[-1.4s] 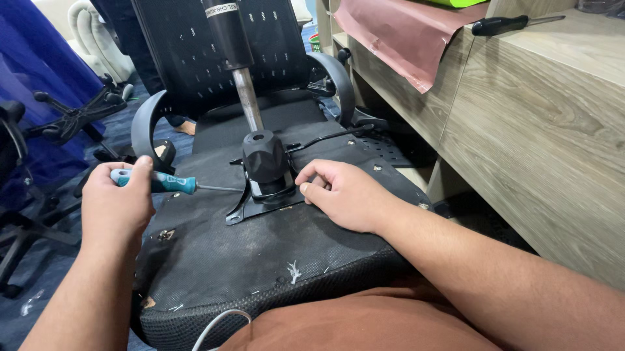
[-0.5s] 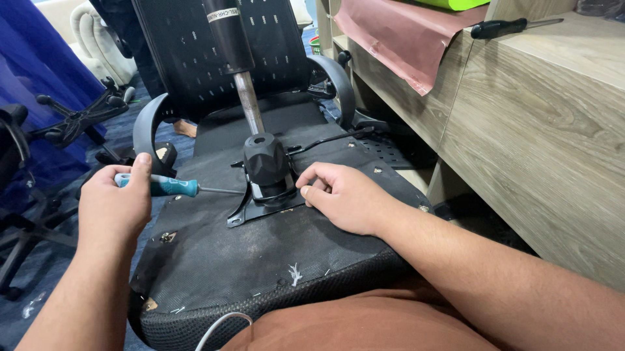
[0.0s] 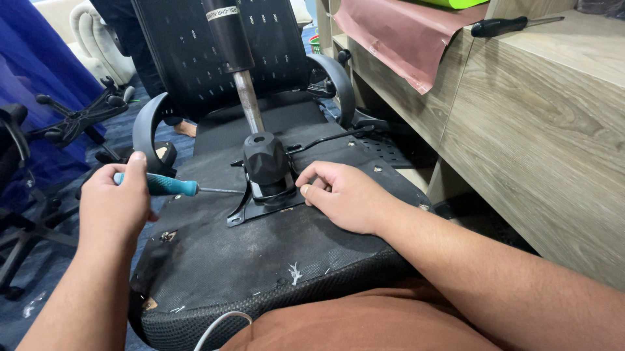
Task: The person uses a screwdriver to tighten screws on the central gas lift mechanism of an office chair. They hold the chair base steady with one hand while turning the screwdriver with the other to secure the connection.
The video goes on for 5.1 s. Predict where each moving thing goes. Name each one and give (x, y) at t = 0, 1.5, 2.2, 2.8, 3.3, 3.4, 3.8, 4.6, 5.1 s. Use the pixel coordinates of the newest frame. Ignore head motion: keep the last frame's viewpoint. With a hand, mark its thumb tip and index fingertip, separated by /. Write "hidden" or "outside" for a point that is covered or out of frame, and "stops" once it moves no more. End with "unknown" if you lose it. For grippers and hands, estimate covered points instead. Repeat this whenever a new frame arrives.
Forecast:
left hand: (141, 159)/(146, 177) (139, 164)/(145, 168) (144, 162)/(146, 177) (147, 164)/(145, 172) (133, 173)/(146, 191) (144, 168)/(146, 184) (134, 179)/(136, 178) (139, 179)/(138, 182) (148, 173)/(142, 181)
right hand: (304, 193)/(300, 191) (304, 192)/(300, 191) (306, 193)/(302, 189) (304, 187)/(301, 184) (298, 170)/(303, 148) (299, 179)/(302, 155) (299, 193)/(295, 163) (292, 202)/(286, 168) (295, 201)/(281, 171)

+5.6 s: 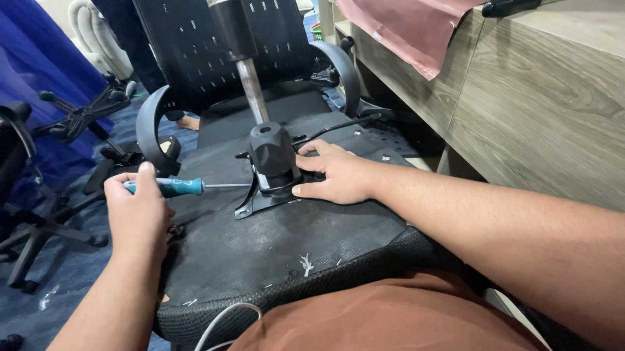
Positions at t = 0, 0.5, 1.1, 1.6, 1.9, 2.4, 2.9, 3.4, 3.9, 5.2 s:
left hand: (149, 167)/(143, 178) (152, 177)/(128, 170) (153, 171)/(143, 180) (149, 162)/(147, 179) (155, 173)/(140, 180) (154, 169)/(141, 178) (152, 165)/(145, 180) (145, 169)/(140, 180) (147, 171)/(142, 182) (151, 176)/(141, 186)

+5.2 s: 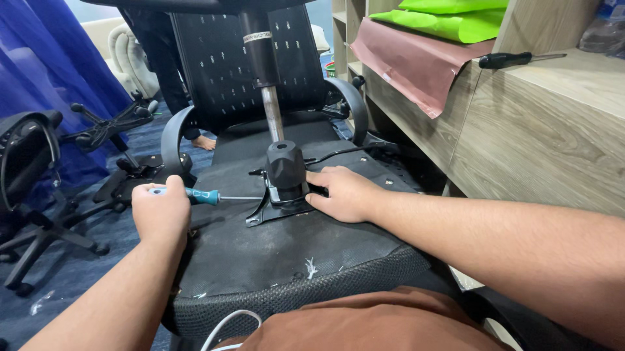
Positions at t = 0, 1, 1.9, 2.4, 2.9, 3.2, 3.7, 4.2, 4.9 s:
teal-handled screwdriver: (204, 197) (204, 196) (203, 185) (204, 185) (203, 190) (205, 183) (202, 188) (204, 177) (205, 175)
left hand: (174, 180)/(163, 189) (172, 181)/(156, 187) (179, 165)/(178, 179) (185, 163)/(181, 175) (179, 166)/(173, 196) (181, 161)/(172, 161) (182, 170)/(181, 188) (183, 152)/(171, 168) (176, 150)/(181, 156)
right hand: (309, 200)/(294, 172) (304, 197)/(295, 176) (303, 202)/(301, 183) stops

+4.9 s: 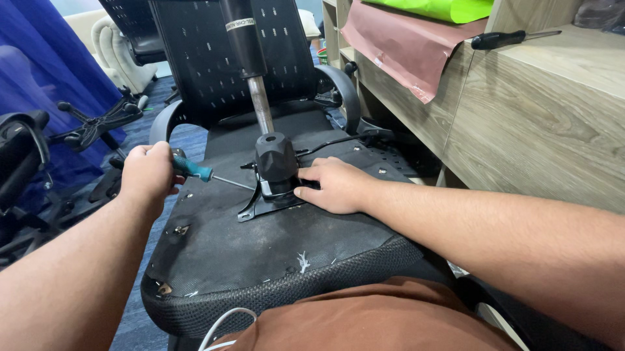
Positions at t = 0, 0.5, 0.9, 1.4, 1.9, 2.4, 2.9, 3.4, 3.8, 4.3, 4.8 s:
teal-handled screwdriver: (199, 172) (198, 177) (198, 178) (198, 184) (197, 188) (196, 187) (195, 188) (196, 189) (195, 184) (191, 170) (197, 167)
left hand: (168, 147)/(174, 153) (168, 153)/(173, 163) (169, 159)/(174, 161) (177, 157)/(179, 170) (173, 165)/(178, 181) (176, 168)/(177, 186) (172, 172)/(176, 189) (174, 166)/(168, 190) (173, 155)/(151, 173) (163, 136)/(146, 145) (180, 129)/(155, 144)

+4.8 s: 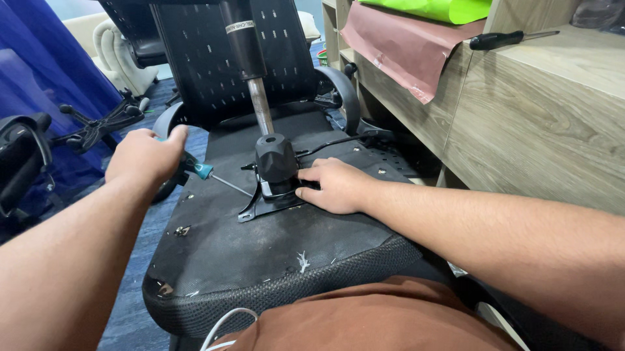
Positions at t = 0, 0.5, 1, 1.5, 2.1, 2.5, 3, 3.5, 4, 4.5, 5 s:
teal-handled screwdriver: (199, 169) (197, 175) (194, 183) (194, 186) (195, 188) (194, 194) (194, 193) (194, 186) (196, 182) (195, 187) (194, 187)
left hand: (182, 132)/(158, 146) (179, 155)/(163, 171) (177, 163)/(170, 183) (174, 165)/(165, 188) (174, 168)/(174, 186) (174, 178)/(166, 195) (179, 173)/(167, 195) (169, 158)/(168, 186) (164, 160)/(174, 166) (173, 168)/(176, 183) (173, 169)/(174, 182)

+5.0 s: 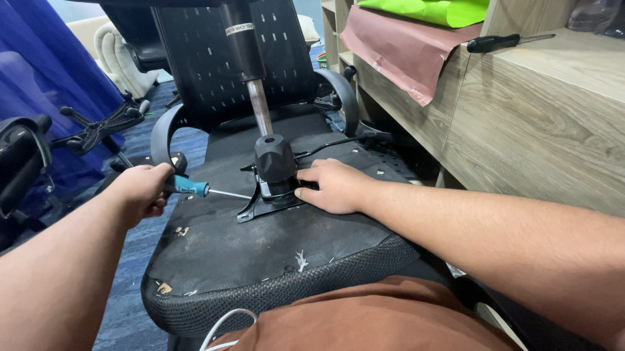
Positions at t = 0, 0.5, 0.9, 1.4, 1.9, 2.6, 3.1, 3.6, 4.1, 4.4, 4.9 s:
left hand: (173, 168)/(175, 181) (175, 168)/(168, 198) (165, 166)/(174, 174) (167, 165)/(178, 173) (165, 165)/(177, 179) (162, 174)/(176, 176) (172, 161)/(179, 168) (169, 163)/(180, 174) (173, 164)/(182, 176) (159, 171)/(176, 174) (160, 161)/(168, 184)

